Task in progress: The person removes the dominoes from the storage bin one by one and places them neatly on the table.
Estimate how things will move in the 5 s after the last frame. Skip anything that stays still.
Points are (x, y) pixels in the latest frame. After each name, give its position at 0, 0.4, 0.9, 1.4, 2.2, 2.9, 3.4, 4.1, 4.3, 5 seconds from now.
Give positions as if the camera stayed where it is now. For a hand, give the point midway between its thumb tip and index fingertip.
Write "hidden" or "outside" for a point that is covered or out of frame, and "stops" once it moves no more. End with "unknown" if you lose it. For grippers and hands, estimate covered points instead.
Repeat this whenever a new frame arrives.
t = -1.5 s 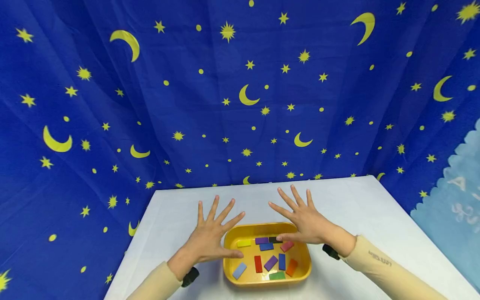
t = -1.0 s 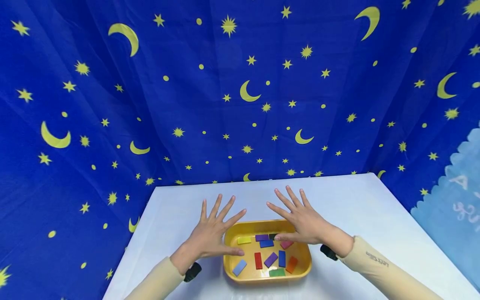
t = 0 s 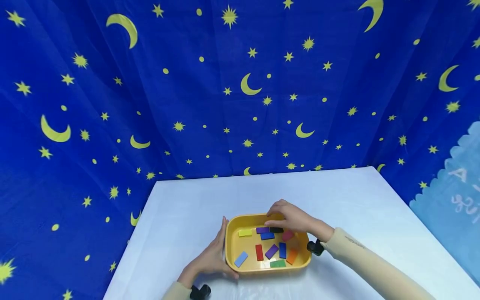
yellow domino: (245, 232) (245, 232) (244, 233) (244, 234) (244, 238) (245, 239) (247, 238) (266, 216) (277, 207) (314, 221)
right hand: (264, 223) (255, 234) (248, 235) (245, 235) (247, 240) (248, 242) (251, 239) (269, 217) (281, 208) (318, 222)

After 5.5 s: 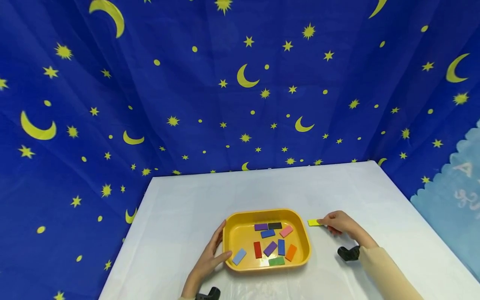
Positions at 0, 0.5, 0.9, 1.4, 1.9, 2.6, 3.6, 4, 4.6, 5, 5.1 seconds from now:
light blue domino: (239, 257) (239, 257) (239, 257) (239, 257) (239, 257) (239, 257) (239, 257) (239, 257) (241, 245) (246, 233) (247, 230)
right hand: (320, 225) (321, 227) (321, 226) (315, 213) (266, 212) (242, 247) (240, 255) (241, 255) (245, 246) (249, 233) (251, 231)

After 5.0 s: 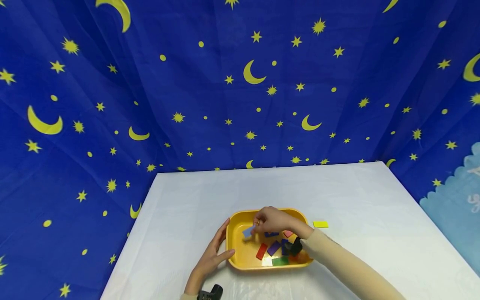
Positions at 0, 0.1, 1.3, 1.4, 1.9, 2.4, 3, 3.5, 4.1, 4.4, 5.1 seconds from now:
light blue domino: (249, 232) (251, 228) (320, 206) (328, 208) (338, 218) (339, 221) stops
right hand: (253, 232) (254, 229) (325, 206) (332, 210) (345, 220) (346, 225) (347, 226) (345, 219) (291, 205) (271, 214) (263, 247)

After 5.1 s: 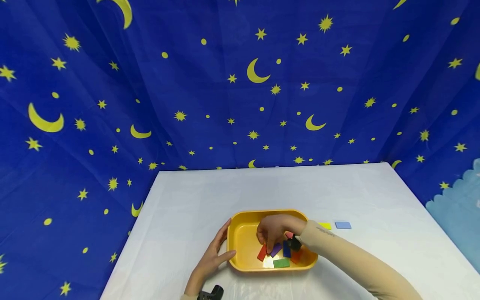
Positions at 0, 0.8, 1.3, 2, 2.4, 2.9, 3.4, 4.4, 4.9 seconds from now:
red domino: (263, 253) (261, 253) (259, 251) (257, 249) (255, 242) (257, 239) (258, 236) (286, 209) (321, 205)
right hand: (265, 248) (264, 250) (263, 250) (262, 251) (260, 245) (260, 239) (262, 237) (290, 210) (326, 208)

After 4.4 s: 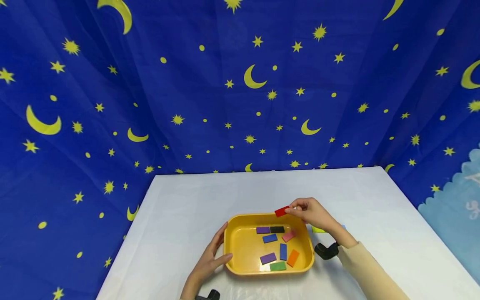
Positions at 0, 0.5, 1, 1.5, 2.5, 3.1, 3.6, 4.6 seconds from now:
red domino: (282, 212) (316, 208) (347, 215) (358, 224) (359, 228) stops
right hand: (286, 213) (321, 211) (352, 219) (363, 227) (365, 231) (365, 232) (356, 221) (271, 233)

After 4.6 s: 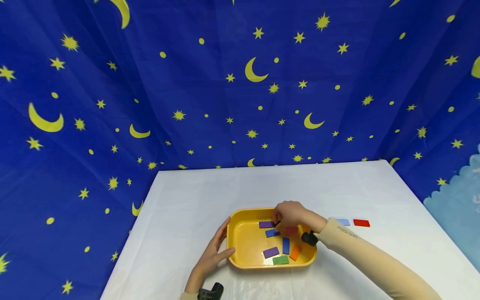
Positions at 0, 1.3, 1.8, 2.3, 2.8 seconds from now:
dark blue domino: (272, 232) (269, 233) (275, 215) (311, 203) (348, 206)
right hand: (274, 228) (274, 234) (278, 219) (314, 205) (352, 206)

